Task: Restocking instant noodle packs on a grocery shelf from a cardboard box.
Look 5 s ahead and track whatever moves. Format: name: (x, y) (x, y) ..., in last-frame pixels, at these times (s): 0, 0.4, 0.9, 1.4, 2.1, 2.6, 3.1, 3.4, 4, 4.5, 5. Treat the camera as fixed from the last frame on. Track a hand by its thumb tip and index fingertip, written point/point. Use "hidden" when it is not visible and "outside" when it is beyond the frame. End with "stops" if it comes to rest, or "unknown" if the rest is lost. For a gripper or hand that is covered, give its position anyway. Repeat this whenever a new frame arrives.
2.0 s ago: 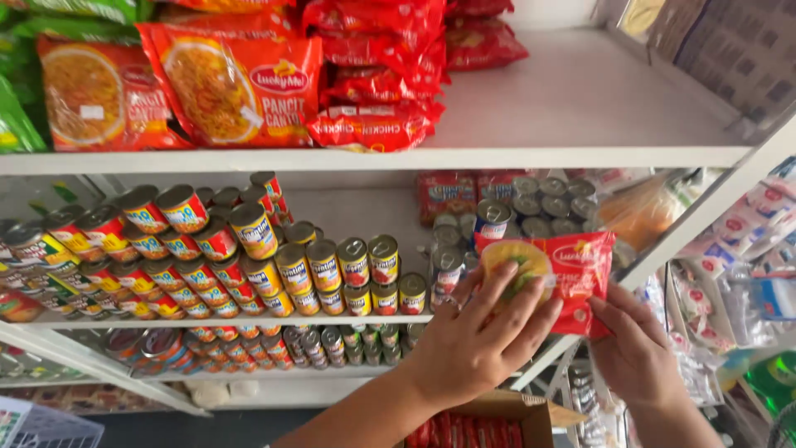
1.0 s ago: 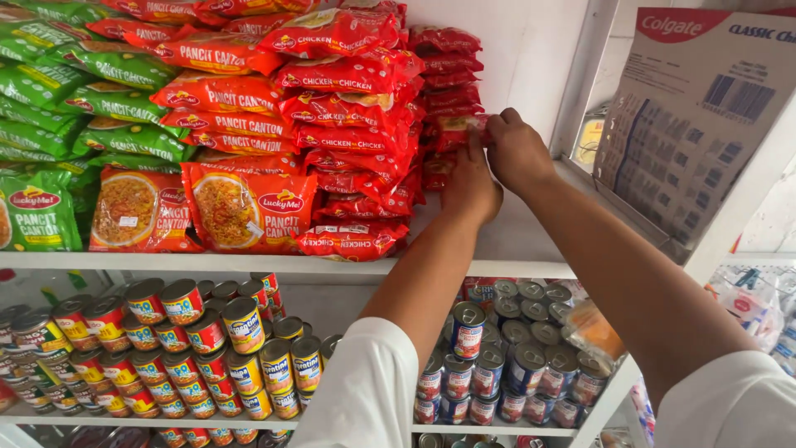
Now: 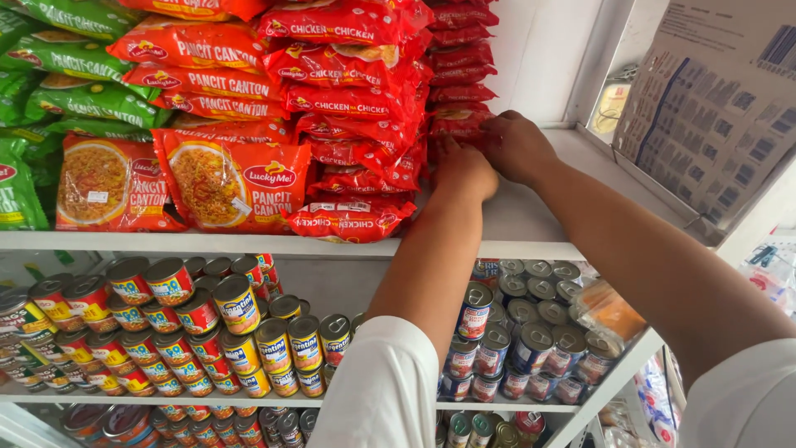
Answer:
red chicken instant noodle pack: hidden hidden hidden hidden outside outside (456, 424) (467, 421) (473, 413) (489, 403) (479, 396)
left hand: (480, 171)/(462, 144) (481, 171)/(471, 142) (524, 245)/(526, 211) (474, 426)/(488, 412) outside outside outside/(442, 415) (468, 446)/(461, 417) (464, 409)/(472, 407) (468, 414)/(458, 400) (462, 422)/(456, 392)
right hand: (480, 144)/(484, 124) (485, 151)/(485, 118) (543, 238)/(539, 186) (506, 428)/(498, 405) outside outside outside/(452, 444) (496, 414)/(491, 403) (510, 408)/(519, 407) (515, 414)/(509, 403) (542, 417)/(531, 398)

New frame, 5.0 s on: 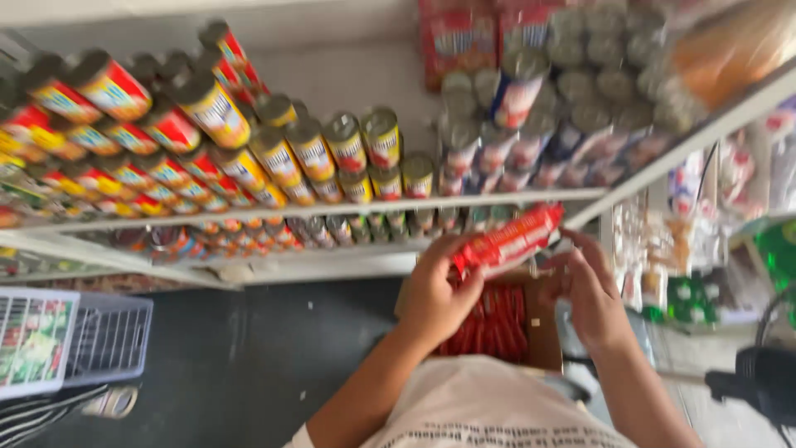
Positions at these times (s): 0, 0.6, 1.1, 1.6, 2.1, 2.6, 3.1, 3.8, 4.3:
red chicken instant noodle pack: (507, 243) outside outside outside outside outside outside outside outside
left hand: (483, 269)/(476, 238) (634, 192)/(692, 56) outside outside outside outside outside (587, 271)/(572, 175) (463, 283)/(462, 274)
right hand: (576, 256)/(563, 236) outside outside outside outside outside outside (592, 228)/(597, 155) (504, 282)/(498, 274)

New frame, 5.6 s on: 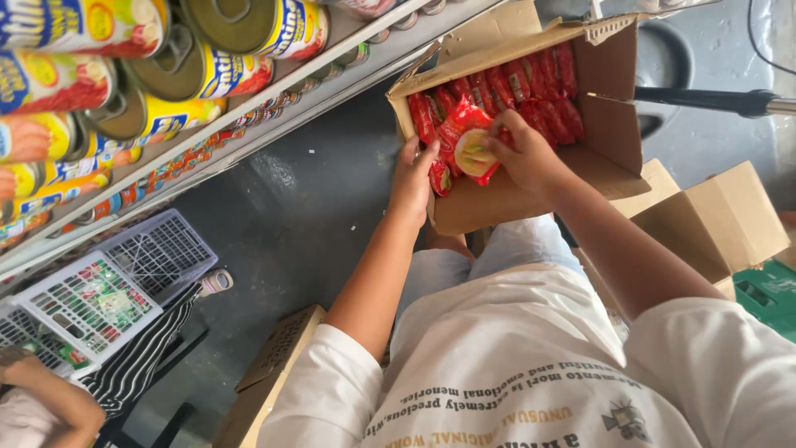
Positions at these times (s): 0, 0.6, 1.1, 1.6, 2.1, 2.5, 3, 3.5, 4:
red chicken instant noodle pack: (470, 142) (508, 158) (497, 171) (524, 143) hidden hidden hidden hidden hidden
left hand: (435, 140)/(438, 123) (465, 138)/(473, 149) (442, 140)/(458, 134) (503, 211)/(500, 155) unknown
right hand: (486, 142)/(494, 134) (558, 130)/(544, 125) (503, 210)/(516, 159) (582, 141)/(563, 107) unknown

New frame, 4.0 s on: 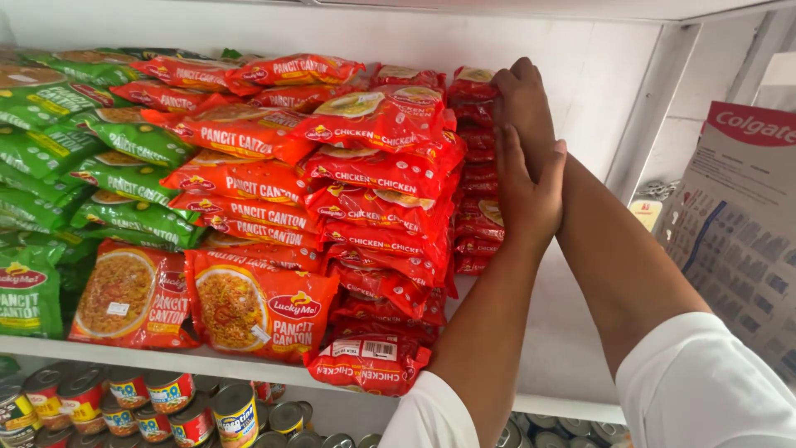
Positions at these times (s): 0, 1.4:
left hand: (563, 146)/(509, 123) outside
right hand: (503, 94)/(495, 84) outside/(545, 426)

